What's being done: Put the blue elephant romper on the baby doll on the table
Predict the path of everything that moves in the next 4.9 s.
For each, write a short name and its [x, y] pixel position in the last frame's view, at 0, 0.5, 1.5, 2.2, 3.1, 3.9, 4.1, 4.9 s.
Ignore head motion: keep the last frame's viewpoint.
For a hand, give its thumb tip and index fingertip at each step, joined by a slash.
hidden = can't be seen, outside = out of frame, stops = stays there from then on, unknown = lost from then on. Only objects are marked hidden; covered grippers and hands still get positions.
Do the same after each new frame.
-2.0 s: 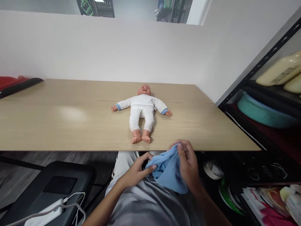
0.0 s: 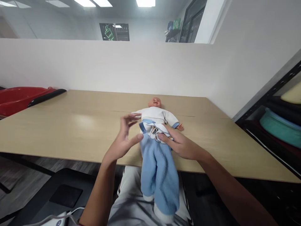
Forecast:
blue elephant romper: [159, 166] [157, 147] [153, 153] [153, 154] [151, 158] [151, 155] [152, 156] [156, 144]
left hand: [144, 133]/[138, 117] [153, 136]/[156, 130] [150, 138]/[151, 134] [144, 137]/[149, 139] [139, 151]/[140, 149] [140, 150]/[144, 139] [141, 148]/[144, 141] [142, 138]/[145, 135]
right hand: [159, 135]/[151, 130] [162, 148]/[163, 142] [152, 150]/[151, 150] [152, 151]/[150, 148] [149, 152]/[148, 146] [154, 153]/[151, 139] [157, 155]/[153, 140] [155, 143]/[152, 140]

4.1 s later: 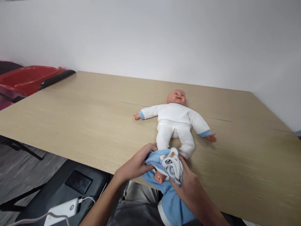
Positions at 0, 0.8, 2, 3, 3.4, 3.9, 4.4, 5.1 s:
blue elephant romper: [168, 179] [177, 169] [186, 187] [181, 177] [182, 169] [191, 177] [191, 180] [187, 169]
left hand: [155, 166]/[160, 156] [158, 158]/[162, 150] [192, 170]/[188, 165] [193, 164]/[189, 160] [188, 170]/[183, 163] [184, 165]/[185, 165] [188, 171]/[185, 162] [189, 158]/[188, 154]
right hand: [174, 176]/[171, 154] [176, 165]/[171, 158] [203, 175]/[202, 180] [194, 203]/[182, 181] [193, 170]/[182, 165] [201, 189]/[197, 181] [195, 190]/[193, 176] [190, 181]/[195, 172]

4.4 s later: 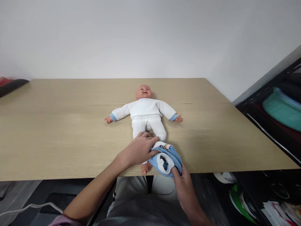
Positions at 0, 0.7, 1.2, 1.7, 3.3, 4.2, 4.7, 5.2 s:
blue elephant romper: [166, 158] [159, 150] [158, 141] [155, 137] [150, 125] [148, 124] stops
left hand: [161, 151]/[159, 145] [157, 139]/[157, 137] [155, 136]/[156, 131] [157, 132]/[153, 129] [139, 113]/[137, 114] [132, 125]/[136, 119] [137, 115]/[140, 114] [130, 113]/[136, 111]
right hand: [170, 165]/[169, 155] [164, 159]/[167, 150] unknown

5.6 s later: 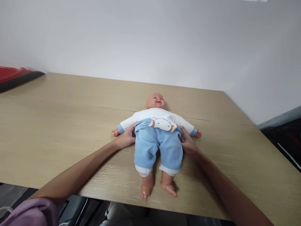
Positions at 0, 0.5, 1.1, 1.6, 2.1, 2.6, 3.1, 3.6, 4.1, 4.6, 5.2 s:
blue elephant romper: [159, 141] [157, 140] [155, 143] [153, 142] [153, 139] [152, 141] [153, 142] [149, 140] [146, 142] [144, 141] [143, 140]
baby doll: [158, 129] [157, 128] [155, 132] [153, 133] [153, 130] [153, 132] [153, 132] [152, 129] [147, 131] stops
left hand: [145, 141]/[147, 123] [144, 132]/[144, 125] unknown
right hand: [172, 141]/[174, 129] [173, 133]/[170, 131] [173, 138]/[172, 135] [171, 128]/[170, 128] [165, 112]/[164, 110] [122, 114]/[122, 112] [129, 121]/[124, 118] [144, 110]/[132, 107] [136, 115]/[128, 113] [132, 107]/[133, 113] [127, 108]/[128, 107]

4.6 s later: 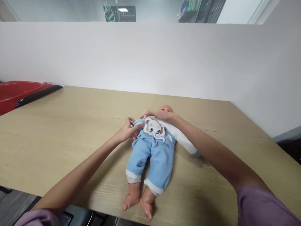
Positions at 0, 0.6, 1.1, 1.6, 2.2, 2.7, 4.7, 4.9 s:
left hand: [143, 124]/[135, 123] [140, 132]/[135, 127] [128, 130]/[123, 128] [130, 130]/[126, 129] [128, 131]/[126, 129] [175, 143]/[177, 139] [173, 126]/[176, 123] [171, 125]/[174, 122]
right hand: [141, 118]/[141, 124] [135, 118]/[137, 118] [153, 117]/[155, 115] [160, 129]/[161, 123] [188, 153]/[184, 147] [198, 149]/[202, 144] unknown

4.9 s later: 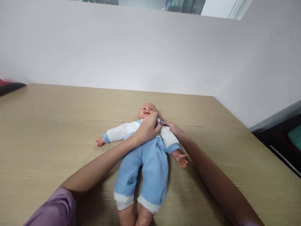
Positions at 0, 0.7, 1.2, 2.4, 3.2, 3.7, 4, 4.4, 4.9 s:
blue elephant romper: [143, 160] [144, 160] [147, 157] [154, 151] [147, 157] [129, 147] [124, 146] [128, 147] [129, 149]
baby doll: [145, 148] [147, 147] [148, 145] [154, 141] [154, 140] [136, 132] [135, 132] [134, 133] [137, 133]
left hand: [159, 124]/[162, 121] [153, 122]/[154, 119] [131, 139]/[133, 136] [130, 135]/[130, 133] [172, 100]/[167, 98] [138, 91]/[140, 93] unknown
right hand: [159, 119]/[158, 123] [176, 138]/[169, 128] [169, 142]/[169, 141] [178, 136]/[182, 127] [178, 142]/[179, 139] [150, 144]/[152, 140] [150, 139]/[150, 139] [150, 139]/[154, 141] [152, 131]/[155, 129]

